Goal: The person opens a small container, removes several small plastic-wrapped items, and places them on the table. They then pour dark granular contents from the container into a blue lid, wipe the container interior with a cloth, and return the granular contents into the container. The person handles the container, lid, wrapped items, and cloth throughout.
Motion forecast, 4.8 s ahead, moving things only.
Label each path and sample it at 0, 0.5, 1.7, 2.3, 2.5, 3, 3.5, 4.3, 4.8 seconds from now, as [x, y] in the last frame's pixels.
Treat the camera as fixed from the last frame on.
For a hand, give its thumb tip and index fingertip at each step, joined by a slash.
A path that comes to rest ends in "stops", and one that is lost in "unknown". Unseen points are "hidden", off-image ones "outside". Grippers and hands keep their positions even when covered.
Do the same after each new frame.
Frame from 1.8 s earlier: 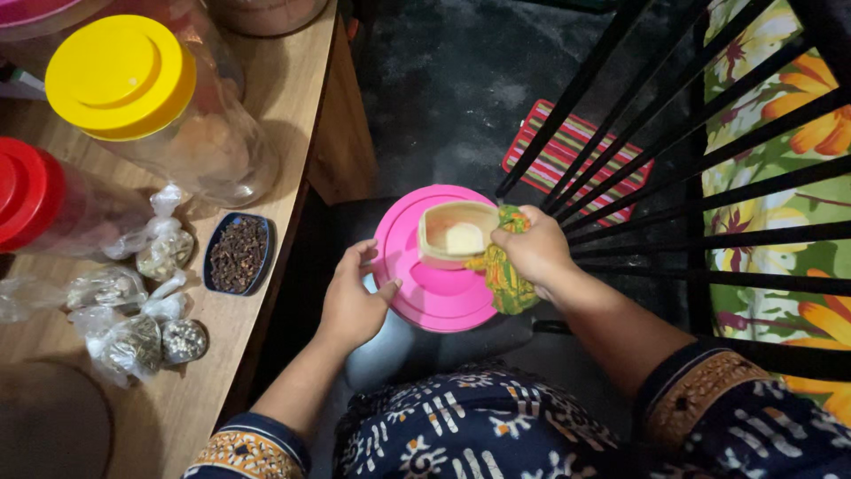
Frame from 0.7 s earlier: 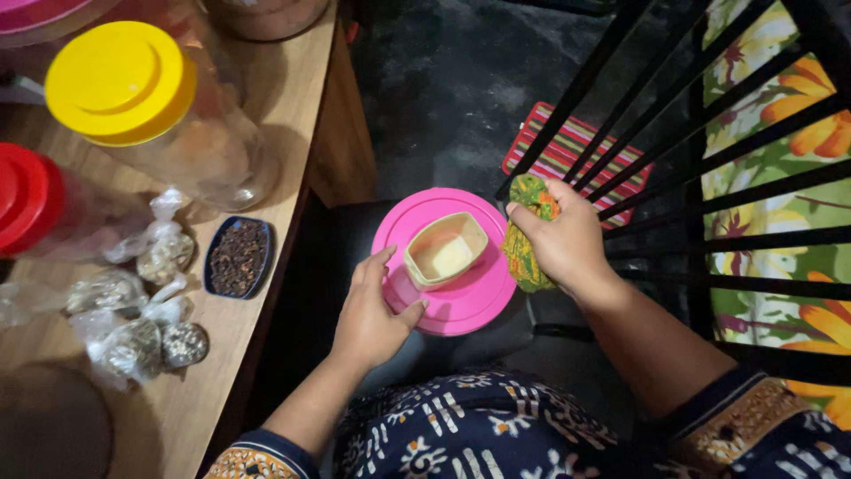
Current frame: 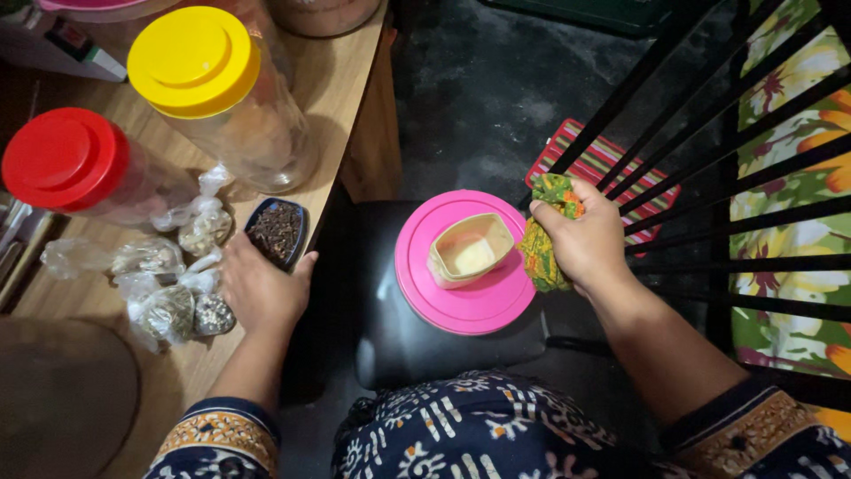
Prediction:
green and orange cloth: [547, 233] [553, 241] [497, 301] [487, 316] stops
blue lid: [277, 234] [301, 226] [421, 222] [449, 253] [445, 252] [420, 269] [387, 273] [408, 286] [425, 299]
dark brown cloves: [277, 233] [301, 226] [423, 222] [448, 255] [441, 253] [416, 273] [388, 273] [408, 286] [424, 299]
left hand: [311, 259]/[240, 237] [326, 247]/[252, 221] [434, 261]/[378, 192] [471, 291]/[429, 218] [468, 287]/[420, 224] [447, 305]/[396, 241] [404, 307]/[349, 252] [415, 329]/[367, 261] [436, 348]/[398, 262]
right hand: [535, 203]/[540, 189] [543, 208]/[548, 197] [508, 273]/[522, 274] [454, 279]/[450, 232] [453, 275]/[445, 242] [432, 274]/[424, 259] [473, 248]/[470, 232] [455, 258]/[448, 235] [453, 282]/[441, 263]

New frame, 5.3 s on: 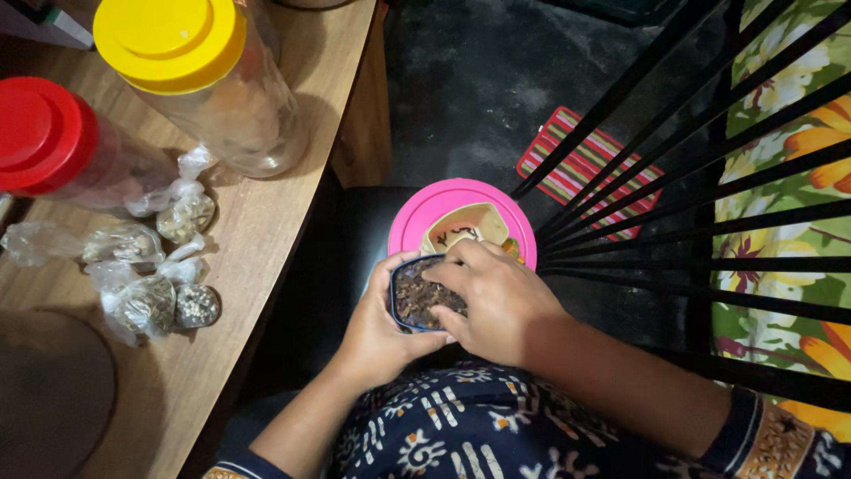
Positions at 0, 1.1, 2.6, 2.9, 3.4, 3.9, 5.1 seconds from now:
blue lid: [431, 293] [432, 289] [410, 287] [415, 283] [421, 285] [423, 284] [401, 274]
dark brown cloves: [425, 294] [424, 291] [405, 293] [409, 288] [409, 292] [412, 288] [396, 279]
left hand: [454, 340]/[419, 255] [455, 337]/[421, 251] [441, 324]/[403, 251] [437, 324]/[402, 246] [454, 333]/[414, 250] [456, 330]/[416, 248] [425, 314]/[377, 243]
right hand: [433, 317]/[428, 274] [442, 290]/[431, 275] [410, 309]/[395, 284] [428, 317]/[414, 278] [429, 301]/[414, 286] [429, 297]/[416, 280] [439, 286]/[430, 258]

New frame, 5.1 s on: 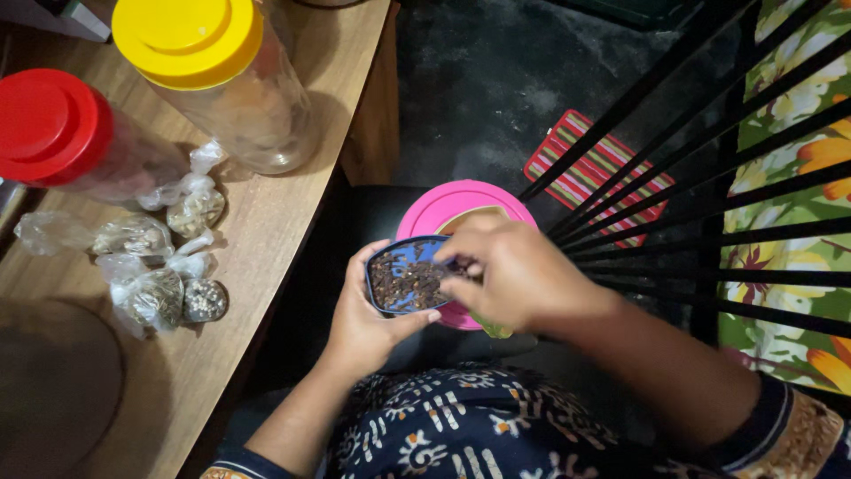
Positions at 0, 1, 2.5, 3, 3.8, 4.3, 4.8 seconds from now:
blue lid: [414, 275] [438, 287] [436, 285] [433, 284] [392, 270] [402, 273] [438, 279]
dark brown cloves: [408, 281] [430, 291] [426, 293] [423, 294] [389, 273] [397, 277] [436, 281]
left hand: [437, 316]/[390, 244] [470, 334]/[428, 249] [471, 333]/[431, 248] [468, 331]/[426, 248] [413, 306]/[361, 245] [429, 313]/[376, 243] [452, 329]/[406, 241]
right hand: [452, 289]/[445, 260] [450, 290]/[436, 265] [458, 314]/[432, 292] [441, 295]/[428, 281] [484, 235]/[471, 229] [439, 282]/[426, 258] [471, 328]/[445, 234]

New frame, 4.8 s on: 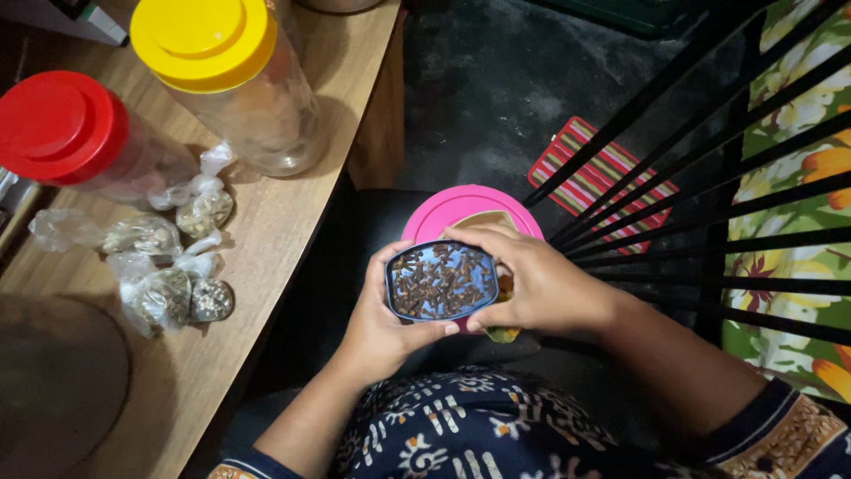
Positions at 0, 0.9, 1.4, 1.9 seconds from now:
small beige plastic container: [481, 229] [482, 257] stops
blue lid: [441, 281] [517, 233] [501, 232] [490, 233]
dark brown cloves: [439, 283] [513, 235] [493, 247] [475, 256]
left hand: [454, 331]/[410, 243] [474, 292]/[438, 222] [468, 287]/[451, 231] [466, 287]/[449, 229]
right hand: [473, 330]/[449, 236] [527, 267]/[516, 203] [519, 254]/[496, 213] [517, 264]/[487, 229]

